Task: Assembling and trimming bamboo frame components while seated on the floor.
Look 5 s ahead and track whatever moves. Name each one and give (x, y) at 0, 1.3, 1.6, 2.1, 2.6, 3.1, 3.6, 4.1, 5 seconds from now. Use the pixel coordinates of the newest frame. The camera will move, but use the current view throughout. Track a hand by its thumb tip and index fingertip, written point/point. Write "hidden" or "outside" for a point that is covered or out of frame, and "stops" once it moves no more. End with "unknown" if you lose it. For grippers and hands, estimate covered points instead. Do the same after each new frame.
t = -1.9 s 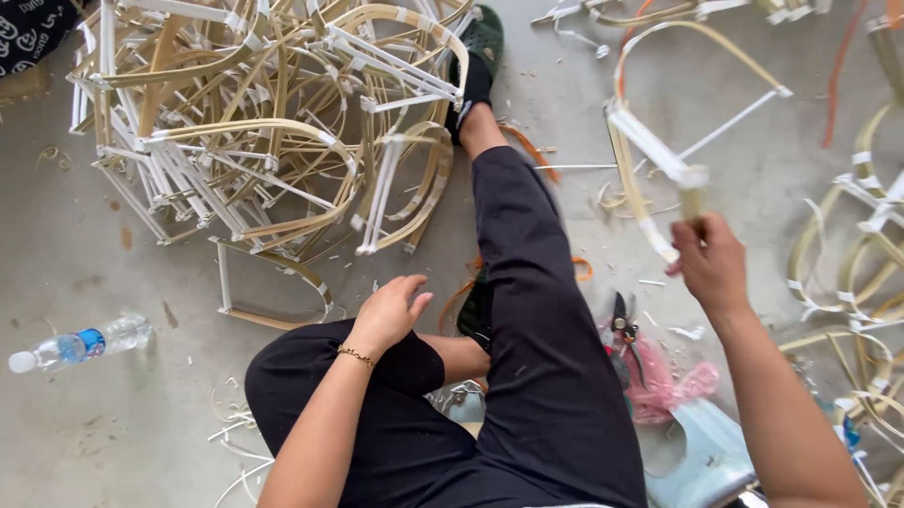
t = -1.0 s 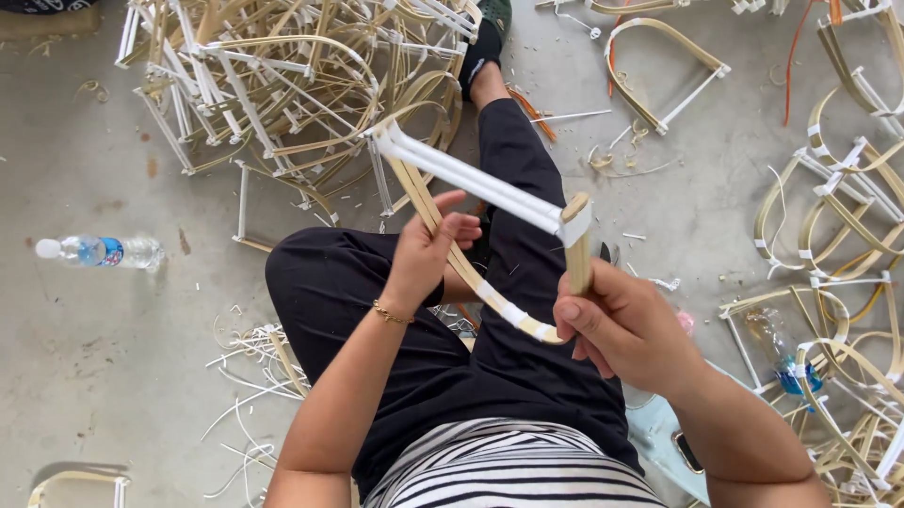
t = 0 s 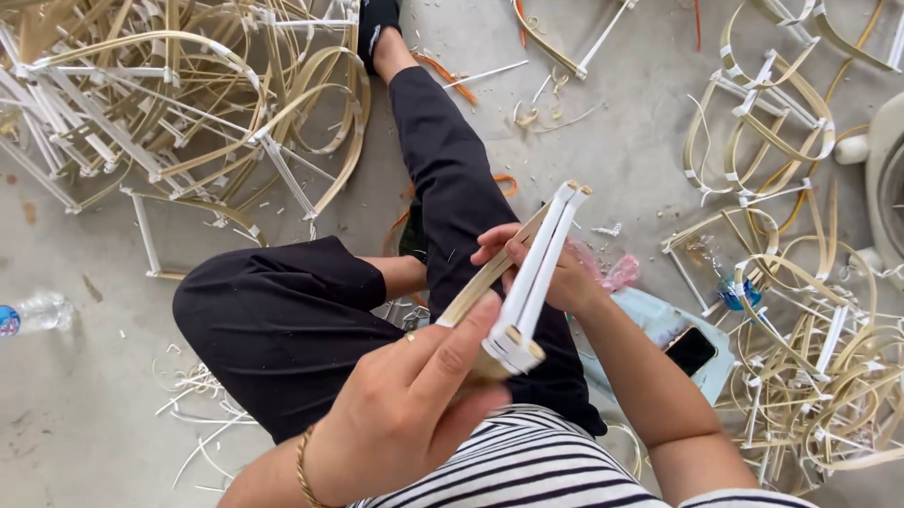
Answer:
D-shaped bamboo frame with white crossbars: (511, 289) (387, 360) (402, 385) (416, 394) (410, 402) (334, 280) (177, 17) (177, 17) hidden
D-shaped bamboo frame with white crossbars: (576, 25) (576, 25) (576, 25) (576, 25) (576, 25) (576, 25) (576, 25) (576, 25) (445, 114)
red-handled pruning shears: hidden (590, 212) (551, 242) (486, 285) (475, 283) (536, 227) (568, 219) (556, 215) (556, 215)
left hand: (474, 388)/(482, 300) (440, 222)/(454, 204) (433, 250)/(452, 235) (419, 267)/(435, 250) (422, 275)/(433, 271) (279, 184)/(295, 192) (386, 227)/(385, 218) (402, 241)/(397, 233) (370, 188)/(366, 166)
right hand: (510, 247)/(484, 245) (580, 240)/(575, 242) (536, 308)/(531, 285) (521, 343)/(490, 268) (503, 323)/(488, 275) (534, 273)/(524, 241) (557, 247)/(593, 227) (573, 101)/(588, 68) (558, 180)/(592, 119)

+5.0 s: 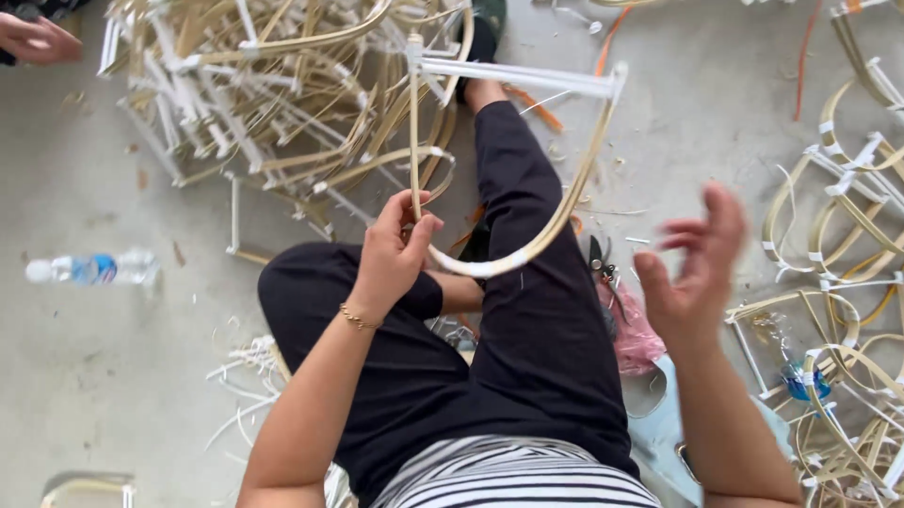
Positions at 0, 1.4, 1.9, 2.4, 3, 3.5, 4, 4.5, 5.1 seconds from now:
D-shaped bamboo frame with white crossbars: (508, 158) (497, 241) (522, 295) (616, 151) (637, 130) (601, 166) (504, 234) (480, 317) (432, 346)
bundle of thin white strips: (251, 360) (251, 360) (251, 360) (251, 360) (320, 455) (238, 309) (166, 181) stops
left hand: (432, 222)/(432, 200) (403, 271)/(404, 242) (453, 388)/(437, 346) (301, 409)/(299, 412) (364, 422)/(365, 417) unknown
right hand: (627, 249)/(674, 196) (535, 276)/(521, 267) (527, 280)/(506, 265) (589, 229)/(572, 238) (605, 216)/(584, 225) (593, 238)/(572, 240) (530, 287)/(509, 283) (599, 243)/(577, 247) (544, 312)/(551, 347)

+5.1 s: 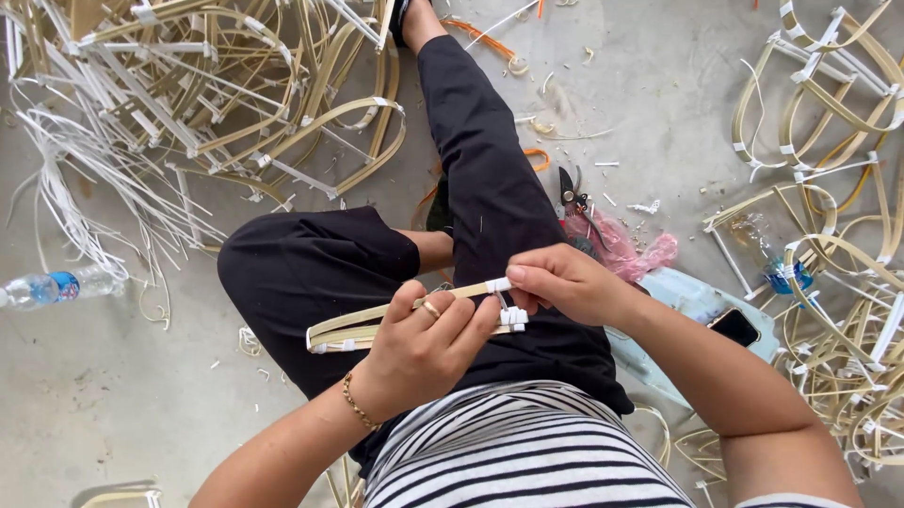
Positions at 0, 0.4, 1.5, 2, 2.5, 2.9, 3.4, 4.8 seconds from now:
D-shaped bamboo frame with white crossbars: (417, 317) (414, 333) (377, 308) (312, 337) (414, 395) (430, 410) (430, 427) (407, 360)
red-handled pruning shears: (576, 206) (576, 206) (576, 206) (584, 201) (556, 229) (530, 298) (504, 324) (447, 236)
left hand: (482, 322)/(492, 296) (496, 353)/(483, 344) (367, 177)/(361, 136) (441, 230)/(454, 215) (431, 282)/(447, 265) (439, 301)/(454, 283) (451, 319)/(458, 318) (419, 294)/(419, 245)
right hand: (513, 271)/(527, 306) (513, 342)/(541, 366) (581, 237)/(591, 222) (600, 213)/(602, 200) (571, 282)/(575, 228) (551, 354)/(535, 313) (538, 378)/(505, 306) (439, 300)/(430, 258)

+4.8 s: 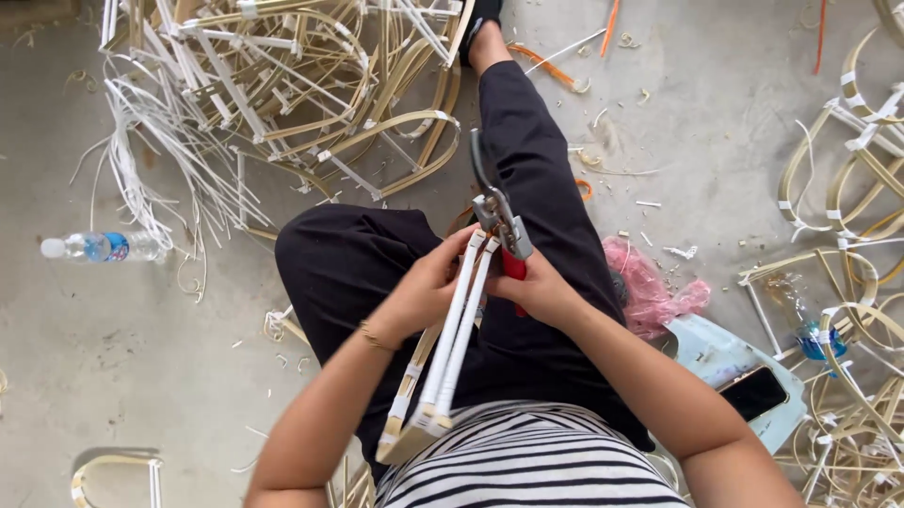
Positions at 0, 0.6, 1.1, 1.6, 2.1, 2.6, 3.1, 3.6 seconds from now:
D-shaped bamboo frame with white crossbars: (438, 346) (322, 18) outside outside outside outside outside hidden
red-handled pruning shears: (501, 223) (662, 228) (618, 237) (595, 219) (595, 219) (595, 219) hidden hidden
left hand: (475, 270)/(480, 224) (205, 39)/(232, 60) (363, 199)/(344, 201) (338, 194)/(317, 193) (472, 169)/(439, 165) (394, 201)/(383, 193) (306, 216)/(281, 213) (292, 218)/(276, 222)
right hand: (488, 283)/(484, 242) (642, 254)/(655, 245) (617, 258)/(646, 241) (702, 229)/(727, 233) (505, 196)/(506, 168) (471, 236)/(476, 204) (489, 242)/(492, 215) (525, 252)/(518, 231)

